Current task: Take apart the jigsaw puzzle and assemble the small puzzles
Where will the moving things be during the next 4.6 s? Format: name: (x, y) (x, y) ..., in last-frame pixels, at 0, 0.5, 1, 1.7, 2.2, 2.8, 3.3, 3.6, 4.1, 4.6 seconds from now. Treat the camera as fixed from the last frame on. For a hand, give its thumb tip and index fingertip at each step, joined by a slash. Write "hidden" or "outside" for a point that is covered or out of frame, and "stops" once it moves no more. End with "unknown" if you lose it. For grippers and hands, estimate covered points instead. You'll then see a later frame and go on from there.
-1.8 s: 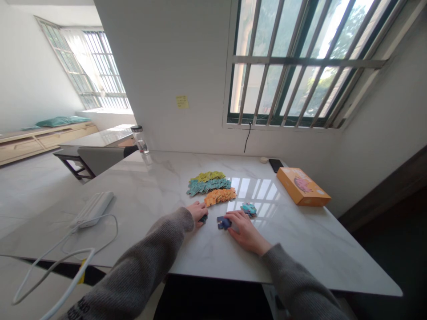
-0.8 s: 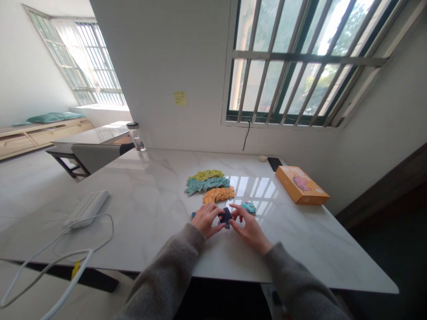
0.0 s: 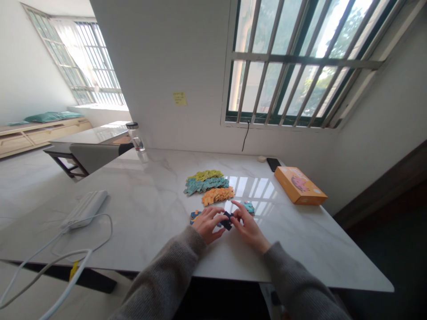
navy puzzle piece: (226, 220) (207, 214) (197, 218) (194, 216) (194, 216) (194, 216) hidden hidden hidden hidden
navy puzzle piece with red spot: hidden (223, 221) (224, 222) (225, 226) (226, 229) (225, 230) (197, 216) (197, 217) (200, 219) hidden
small stack of teal puzzle pieces: (249, 208) (249, 208) (249, 208) (249, 208) (249, 208) (249, 208) (249, 208) (249, 208) (243, 209) (258, 215)
left hand: (223, 228)/(227, 219) (208, 221)/(208, 212) (196, 222)/(194, 216) (223, 230)/(225, 221) (224, 233)/(225, 219) (224, 235)/(228, 225) (192, 220)/(195, 214) (198, 227)/(200, 214) (205, 222)/(207, 217) (204, 222)/(207, 217)
right hand: (232, 216)/(231, 201) (232, 219)/(228, 208) (228, 227)/(224, 217) (228, 223)/(226, 209) (227, 222)/(226, 207) (226, 223)/(226, 205) (228, 222)/(224, 211) (229, 223)/(222, 219) (240, 214)/(236, 201) (254, 219)/(251, 217)

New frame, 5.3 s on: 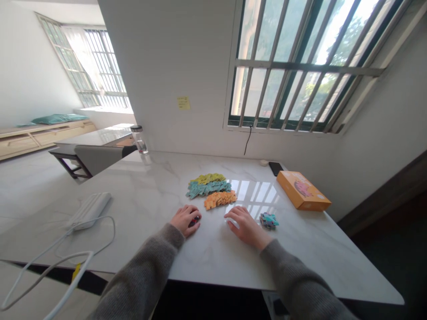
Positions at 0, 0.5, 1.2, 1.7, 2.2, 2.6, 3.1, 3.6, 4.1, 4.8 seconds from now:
handful of orange-backed puzzle pieces: (212, 201) (215, 200) (211, 201) (228, 216) (229, 217) (231, 217) (231, 218) stops
light blue patterned puzzle piece: hidden hidden hidden hidden hidden hidden (230, 218) (230, 219) (231, 217) (191, 214)
left hand: (197, 224)/(200, 220) (217, 211)/(216, 194) (206, 205)/(215, 196) (224, 224)/(232, 206) (226, 224)/(229, 209) (225, 222)/(231, 207) (225, 222)/(230, 210) (228, 227)/(228, 215) (230, 228)/(232, 216) (191, 220)/(189, 216)
right hand: (230, 222)/(224, 220) (232, 220)/(226, 219) (235, 219)/(229, 218) (235, 219)/(231, 210) (235, 221)/(231, 215) (235, 220)/(231, 210) (233, 218)/(231, 214) (235, 216)/(233, 210) (238, 213)/(236, 205) (239, 216)/(233, 210)

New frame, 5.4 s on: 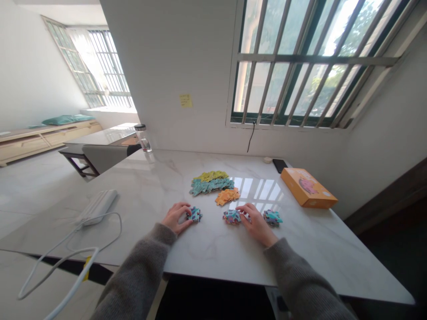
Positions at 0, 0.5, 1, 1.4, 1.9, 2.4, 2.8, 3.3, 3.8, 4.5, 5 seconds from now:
teal and maroon puzzle piece: (232, 215) (233, 216) (232, 211) (235, 218) (234, 221) (194, 211) stops
maroon puzzle piece with blue edge: hidden hidden hidden hidden hidden (233, 216) (232, 215) (233, 215) (234, 219) (249, 214) (274, 216)
left hand: (191, 219)/(190, 216) (228, 224)/(231, 216) (232, 222)/(231, 214) (231, 224)/(233, 218) (229, 227)/(236, 220) (187, 217)/(192, 212) (186, 220)/(191, 216) (215, 223)/(221, 216) (228, 225)/(233, 217) (229, 224)/(234, 210) (228, 225)/(233, 217)
right hand: (241, 214)/(235, 211) (236, 221)/(234, 215) (238, 213)/(236, 206) (237, 213)/(236, 202) (237, 214)/(234, 204) (241, 214)/(235, 209) (239, 220)/(234, 220) (242, 224)/(234, 220) (240, 225)/(237, 220) (255, 219)/(248, 212) (281, 221)/(274, 217)

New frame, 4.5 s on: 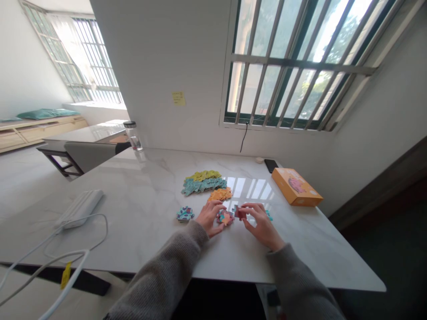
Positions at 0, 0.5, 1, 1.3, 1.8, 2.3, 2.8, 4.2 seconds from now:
maroon puzzle piece with blue edge: (240, 212) (264, 215) (265, 214) hidden hidden hidden hidden hidden
orange and teal puzzle piece: (225, 218) (225, 218) (228, 216) (256, 208) (262, 214) (265, 215) hidden hidden
maroon puzzle piece: hidden hidden hidden (228, 217) (228, 217) (232, 219) (266, 214) (264, 214)
left hand: (221, 224)/(226, 209) (220, 224)/(225, 216) (223, 221)/(225, 214) (223, 225)/(228, 214) (222, 223)/(225, 219) (224, 224)/(227, 215) stops
right hand: (246, 218)/(240, 211) (271, 219)/(265, 215) (233, 222)/(228, 214) (260, 215)/(256, 206) (269, 219)/(264, 212) (238, 224)/(233, 218) (270, 220)/(267, 215) (234, 214)/(232, 206)

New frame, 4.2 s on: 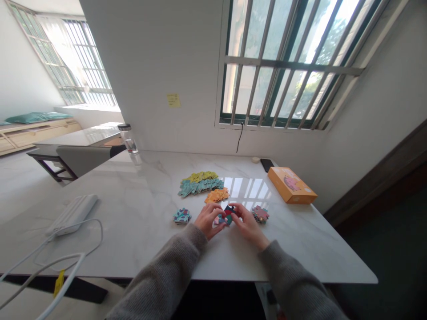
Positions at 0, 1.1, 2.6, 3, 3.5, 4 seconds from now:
teal and red puzzle piece: (228, 213) (211, 216) (181, 215) (181, 215) (181, 215) hidden
navy and red puzzle piece: hidden (224, 219) (219, 220) (221, 222) (220, 222) (202, 214)
left hand: (223, 222)/(224, 215) (206, 222)/(210, 217) (216, 226)/(217, 218) (216, 232)/(220, 223) (216, 231)/(218, 224) (196, 220)/(199, 218)
right hand: (231, 214)/(228, 206) (231, 216)/(230, 202) (225, 226)/(220, 215) (227, 219)/(223, 211) (227, 219)/(224, 207) (228, 220)/(226, 206)

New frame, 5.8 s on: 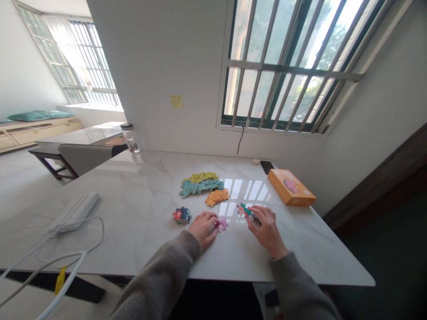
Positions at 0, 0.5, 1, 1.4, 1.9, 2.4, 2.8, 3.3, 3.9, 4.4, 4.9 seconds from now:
pink and teal puzzle piece: (245, 212) (259, 214) (259, 214) (259, 214) (259, 214) (259, 214) (259, 214) (259, 214) hidden hidden hidden
pink and purple puzzle piece: (222, 225) (223, 228) (222, 229) (225, 228) (225, 228) (224, 230) (225, 230) (224, 229) (260, 213) stops
left hand: (215, 230)/(220, 225) (216, 231)/(217, 227) (217, 233)/(217, 229) (218, 231)/(217, 227) (220, 236)/(221, 227) (217, 235)/(222, 228) (222, 235)/(225, 230) (223, 239)/(221, 229) (218, 232)/(223, 223) stops
right hand: (250, 218)/(248, 209) (265, 218)/(264, 215) (227, 238)/(223, 233) (230, 235)/(227, 230) (226, 236)/(226, 230) (229, 235)/(226, 220) (233, 229)/(226, 230) (228, 237)/(224, 228) (267, 219)/(263, 213) (256, 222)/(249, 208) (262, 223)/(252, 216)

